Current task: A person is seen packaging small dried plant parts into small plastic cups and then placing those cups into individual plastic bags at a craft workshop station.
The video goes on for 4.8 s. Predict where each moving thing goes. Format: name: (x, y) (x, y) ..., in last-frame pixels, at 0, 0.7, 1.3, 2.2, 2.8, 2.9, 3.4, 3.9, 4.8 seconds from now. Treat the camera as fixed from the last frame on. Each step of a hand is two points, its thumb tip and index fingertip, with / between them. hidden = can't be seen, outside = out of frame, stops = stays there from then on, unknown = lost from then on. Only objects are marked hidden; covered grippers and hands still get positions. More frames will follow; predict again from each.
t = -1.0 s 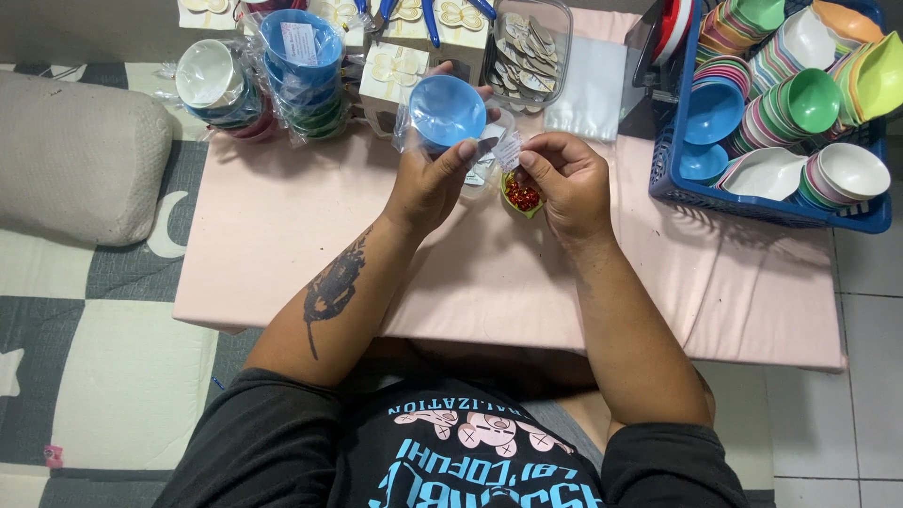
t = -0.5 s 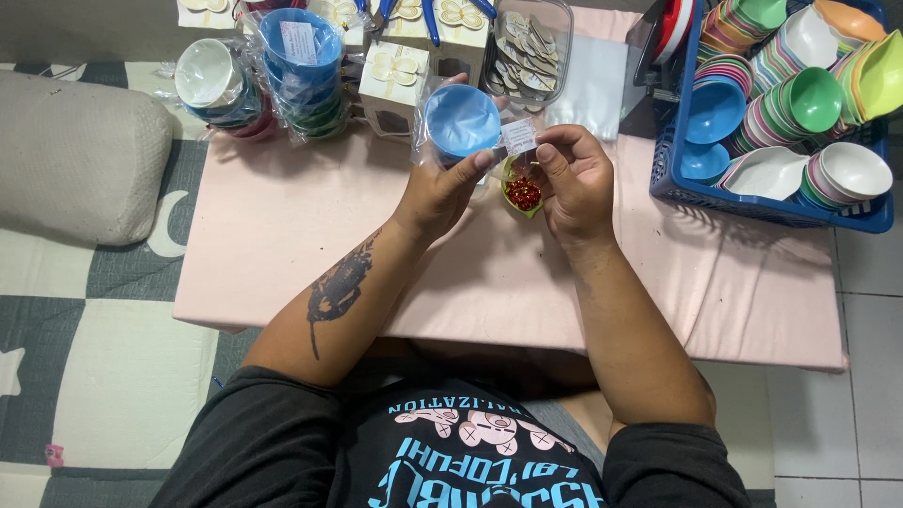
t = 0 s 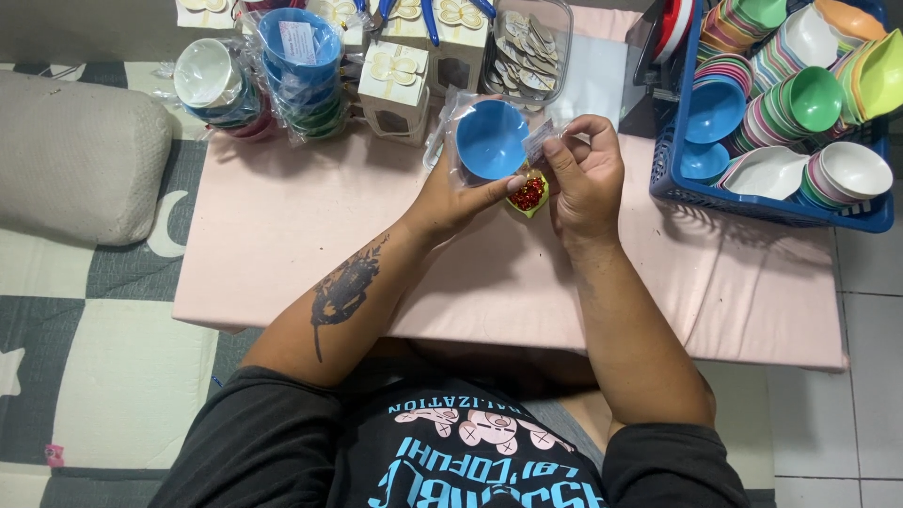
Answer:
small blue plastic cup: (492, 140) (494, 158) (512, 165) (504, 162) (504, 148) (507, 151) (509, 166) (510, 207) (494, 188)
clear plastic bag: (497, 144) (504, 160) (520, 166) (516, 165) (522, 145) (528, 142) (526, 159) (519, 191) (504, 176)
small white paper label: (539, 138) (534, 146) (539, 156) (520, 157) (500, 148) (503, 149) (509, 167) (506, 211) (493, 192)
left hand: (522, 185)/(487, 94) (474, 123)/(500, 113) (491, 144)/(510, 131) (481, 133)/(498, 129) (471, 125)/(488, 109) (476, 128)/(496, 110) (477, 131)/(497, 104) (521, 173)/(528, 161) (505, 152)/(517, 155)
right hand: (547, 135)/(568, 129) (557, 147)/(571, 115) (556, 139)/(574, 100) (550, 150)/(575, 99) (587, 127)/(628, 87) (583, 123)/(594, 97) (585, 134)/(584, 137) (556, 151)/(562, 145) (536, 157)/(543, 156)

